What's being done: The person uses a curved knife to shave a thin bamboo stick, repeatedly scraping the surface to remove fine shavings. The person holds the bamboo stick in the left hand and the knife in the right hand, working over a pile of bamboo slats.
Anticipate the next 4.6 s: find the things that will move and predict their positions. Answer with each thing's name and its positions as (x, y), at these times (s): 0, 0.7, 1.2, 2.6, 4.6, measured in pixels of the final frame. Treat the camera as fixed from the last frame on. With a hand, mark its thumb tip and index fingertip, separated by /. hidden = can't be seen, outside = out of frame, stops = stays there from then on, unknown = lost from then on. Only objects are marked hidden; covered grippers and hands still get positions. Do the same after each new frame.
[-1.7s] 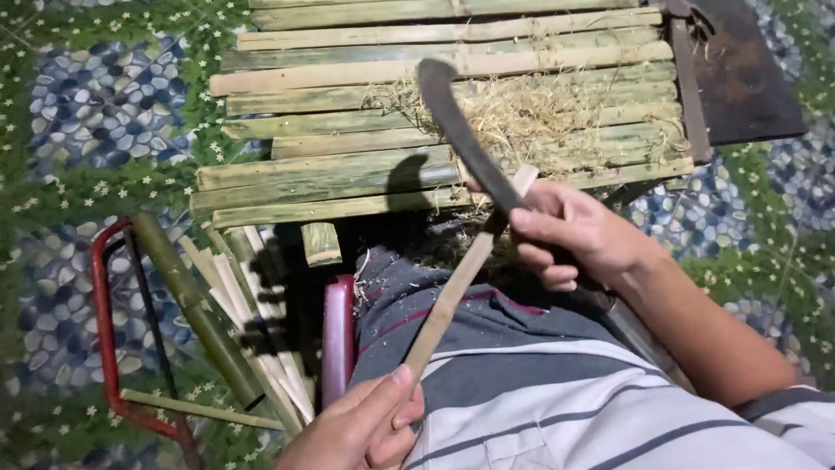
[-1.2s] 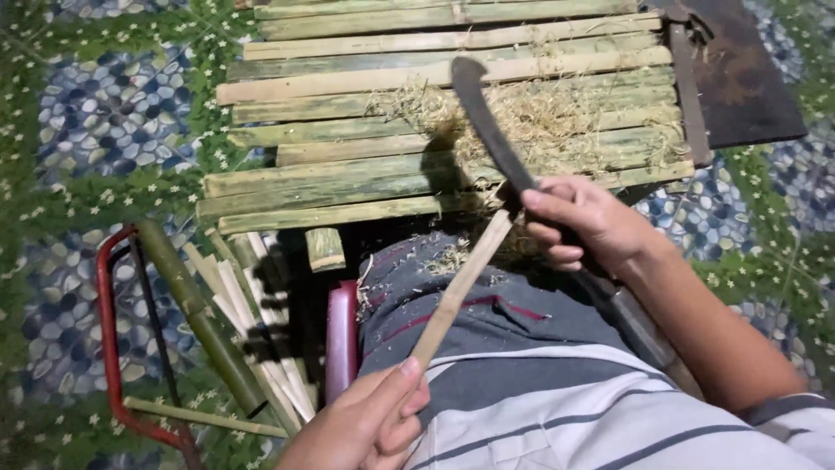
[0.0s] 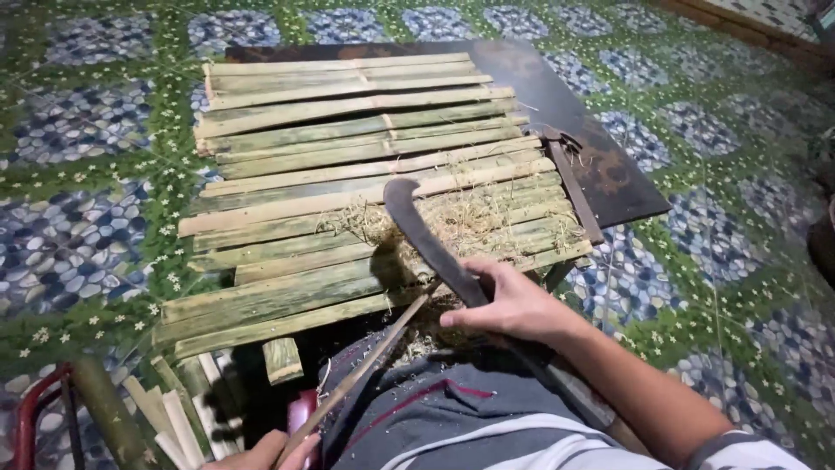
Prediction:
curved knife with long handle: (472, 295) (446, 337) (454, 314) (442, 299) (440, 312)
thin bamboo stick: (357, 373) (399, 372) (345, 274) (447, 278) (428, 337)
left hand: (325, 442)/(302, 461) (403, 333)/(356, 352) (453, 330)/(428, 349) (406, 348)/(419, 394) (389, 403)/(377, 436)
right hand: (447, 327)/(445, 288) (428, 378)/(420, 329) (436, 340)/(442, 328) (447, 314)/(434, 316) (448, 321)/(432, 330)

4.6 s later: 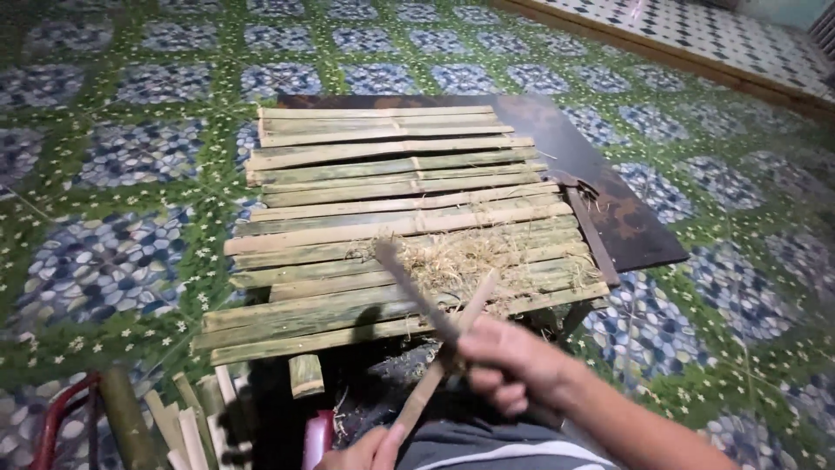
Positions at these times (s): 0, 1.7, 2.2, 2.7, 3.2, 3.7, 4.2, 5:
curved knife with long handle: (453, 336) (468, 303) (461, 308) (445, 335) (472, 296) (479, 300) (437, 339) (432, 346)
thin bamboo stick: (440, 364) hidden hidden (428, 371) (422, 393) (369, 340) (424, 347) (420, 352)
right hand: (460, 344)/(445, 353) (473, 312)/(481, 344) (462, 321)/(477, 343) (450, 343)/(457, 349) (473, 306)/(484, 329) (482, 300)/(456, 291) (450, 352)/(442, 359) (437, 355)/(436, 361)

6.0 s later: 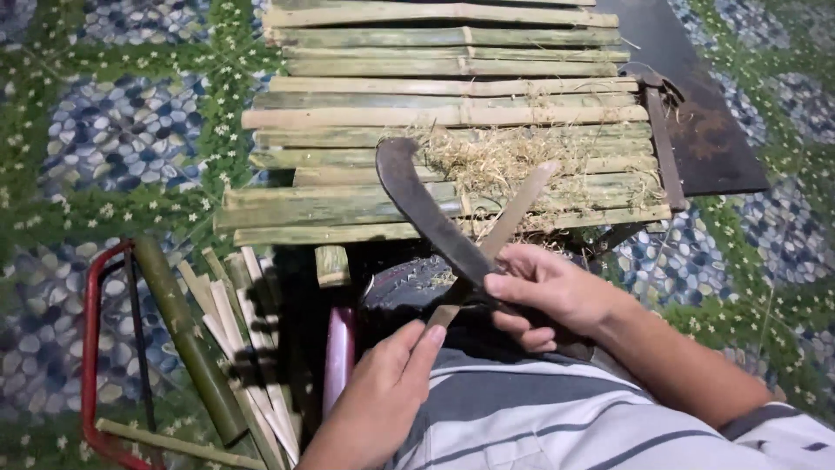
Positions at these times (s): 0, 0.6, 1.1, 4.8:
curved knife with long handle: (483, 270) (536, 208) (494, 259) (547, 232)
right hand: (491, 287)/(493, 297) (543, 222)/(506, 202) (502, 272)/(500, 279) (515, 254)/(508, 184)

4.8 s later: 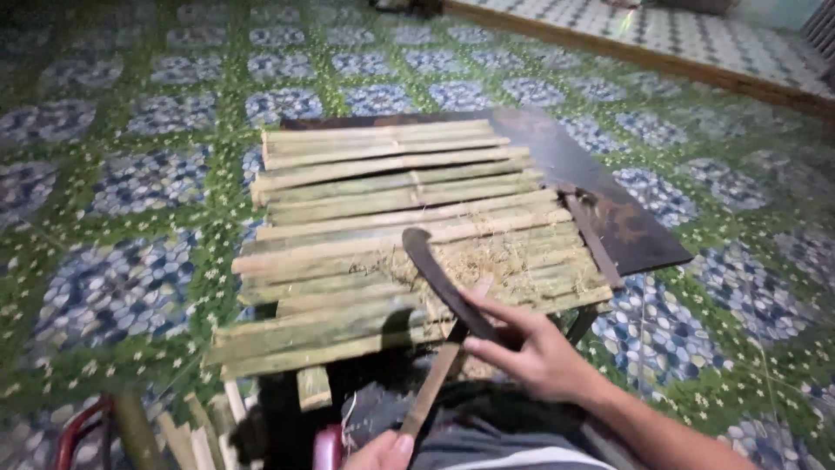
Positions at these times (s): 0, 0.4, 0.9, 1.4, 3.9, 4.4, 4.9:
curved knife with long handle: (485, 332) (475, 316) (464, 372) (446, 364) (498, 328) (479, 319) (447, 372)
thin bamboo stick: hidden (423, 378) (450, 345) (446, 360) hidden hidden (453, 355)
right hand: (463, 355)/(448, 296) (463, 345)/(452, 288) (465, 392)/(444, 356) (459, 376)/(444, 397) (495, 316)/(491, 338) (484, 321)/(476, 348) (457, 375)/(454, 397)

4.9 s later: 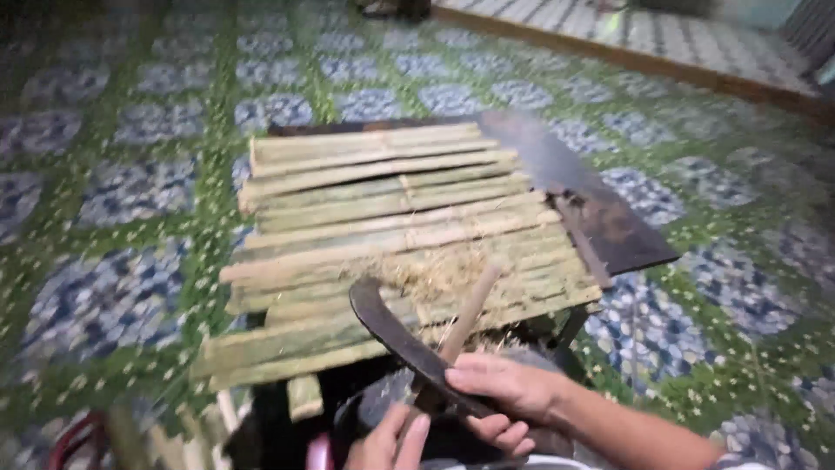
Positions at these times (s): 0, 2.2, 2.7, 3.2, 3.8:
curved knife with long handle: (440, 373) (537, 284) (496, 298) (496, 251) (532, 238)
thin bamboo stick: (446, 356) hidden (390, 281) (426, 279) (419, 278)
right hand: (449, 376)/(447, 399) (510, 290)/(516, 262) (479, 303)/(479, 272) (477, 248)/(484, 216) (502, 209)/(510, 202)

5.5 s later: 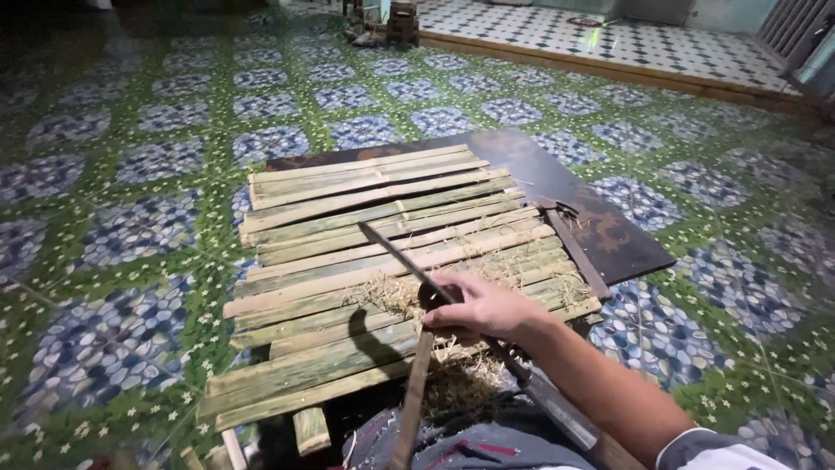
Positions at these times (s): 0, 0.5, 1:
curved knife with long handle: (447, 298) (444, 305) (423, 321)
right hand: (431, 320)/(424, 311) (426, 328)/(424, 326) (409, 335)/(407, 291)

